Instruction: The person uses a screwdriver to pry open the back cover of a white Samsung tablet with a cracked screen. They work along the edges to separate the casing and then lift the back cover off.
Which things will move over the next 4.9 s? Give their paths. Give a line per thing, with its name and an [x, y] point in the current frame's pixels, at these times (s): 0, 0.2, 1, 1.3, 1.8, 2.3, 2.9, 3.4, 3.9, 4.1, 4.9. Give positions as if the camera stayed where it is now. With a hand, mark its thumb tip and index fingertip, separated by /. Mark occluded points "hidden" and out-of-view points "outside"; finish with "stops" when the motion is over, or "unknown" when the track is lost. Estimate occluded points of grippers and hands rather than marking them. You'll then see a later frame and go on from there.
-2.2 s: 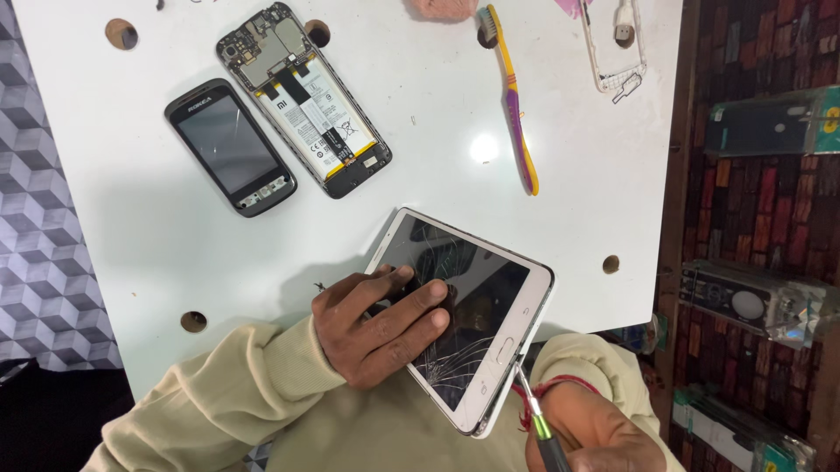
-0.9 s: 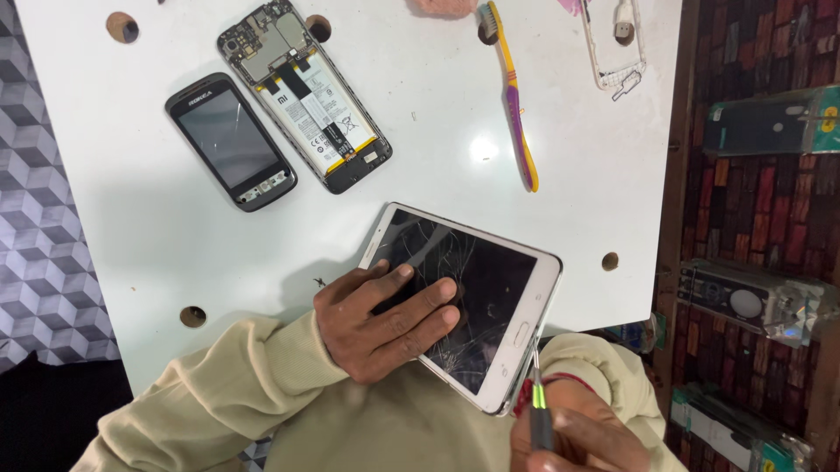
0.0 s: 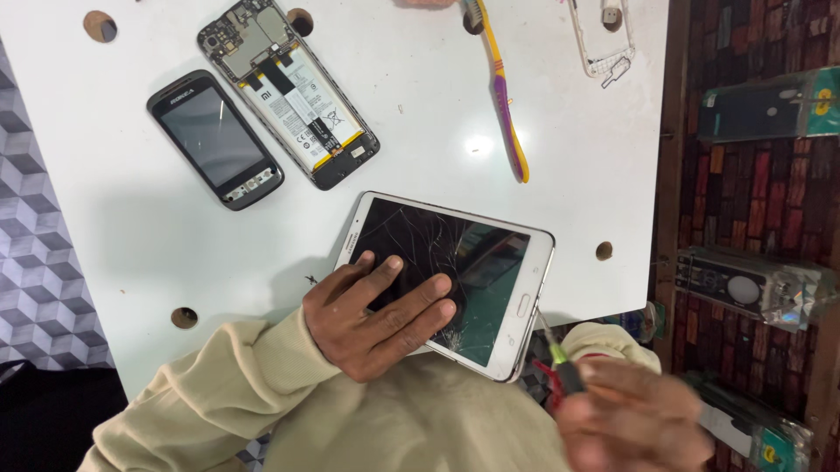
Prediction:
white Samsung tablet with cracked screen: [442, 283] [441, 282] [435, 276] [436, 270] [431, 272] [425, 263] [338, 157] [366, 196] [366, 231] [363, 234] [358, 252]
green and black screwdriver: [575, 387] [525, 388] [572, 386] [605, 381] [691, 297] [604, 184] [463, 207] [471, 209] [479, 211] [534, 209] [510, 254]
left hand: [431, 308]/[449, 295] [427, 305]/[446, 293] [428, 304]/[447, 294] [432, 312]/[454, 297] [429, 302]/[443, 295] [393, 263]/[412, 257] [329, 213]/[340, 209] [353, 228]/[361, 202] [342, 213]/[361, 156] [346, 210]/[365, 154] [339, 236]/[355, 179]
right hand: [565, 405]/[578, 409] [507, 414]/[504, 430] [564, 404]/[587, 414] [637, 449]/[630, 403] [775, 335]/[792, 298] [615, 168]/[633, 138] [449, 172]/[439, 141] [470, 217]/[459, 183] [459, 213]/[462, 194] [502, 213]/[531, 193] [491, 265]/[508, 261]

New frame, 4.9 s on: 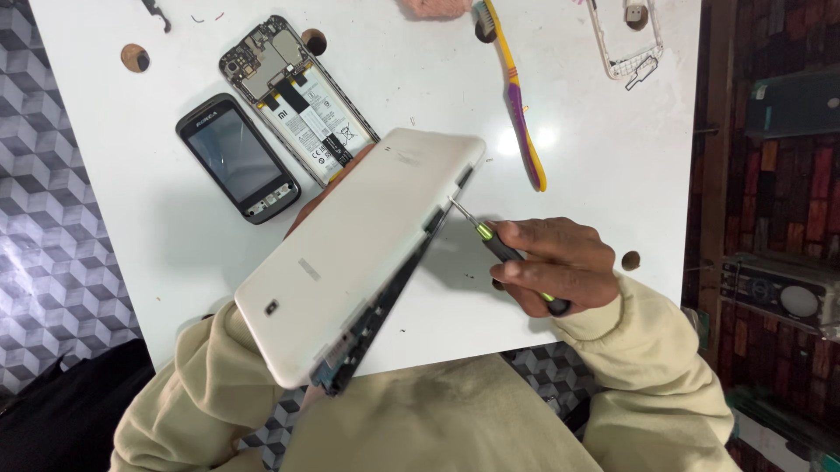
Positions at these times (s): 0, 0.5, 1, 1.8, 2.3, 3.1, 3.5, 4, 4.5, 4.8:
white Samsung tablet with cracked screen: [360, 256] [379, 272] [370, 271] [375, 273] [365, 255] [394, 275] [411, 294] [414, 301] [408, 291] [405, 285]
green and black screwdriver: [514, 261] [545, 280] [548, 302] [523, 283] [557, 282] [552, 281] [575, 295] [586, 301] [554, 309] [552, 300]
left hand: [340, 241]/[358, 184] [364, 248]/[380, 192] [362, 250]/[376, 191] [376, 254]/[389, 193] [348, 233]/[357, 171] [377, 268]/[387, 203] [390, 271]/[401, 204] [397, 270]/[407, 201] [398, 268]/[401, 199] [397, 262]/[399, 191]
right hand: [496, 271]/[509, 268] [536, 298]/[547, 276] [539, 302]/[545, 296] [515, 290]/[520, 275] [554, 297]/[564, 271] [536, 289]/[546, 274] [566, 303]/[571, 281] [590, 291]/[580, 277] [546, 306]/[541, 288] [538, 300]/[531, 278]

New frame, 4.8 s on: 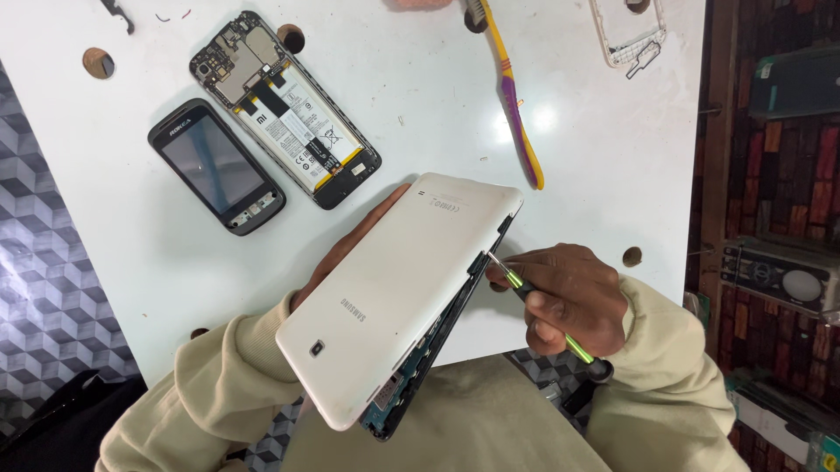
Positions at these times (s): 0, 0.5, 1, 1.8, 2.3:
white Samsung tablet with cracked screen: [396, 296] [391, 292] [405, 299] [412, 304] [417, 294]
green and black screwdriver: [547, 313] [560, 293] [597, 292] [608, 287] [600, 257]
left hand: [387, 275]/[387, 198] [396, 275]/[395, 195] [402, 278]/[400, 194] [424, 294]/[425, 197] [426, 293]/[416, 194]
right hand: [533, 312]/[525, 292] [562, 310]/[541, 276] [594, 281]/[573, 266] [580, 249]/[570, 266] [576, 220]/[563, 241]

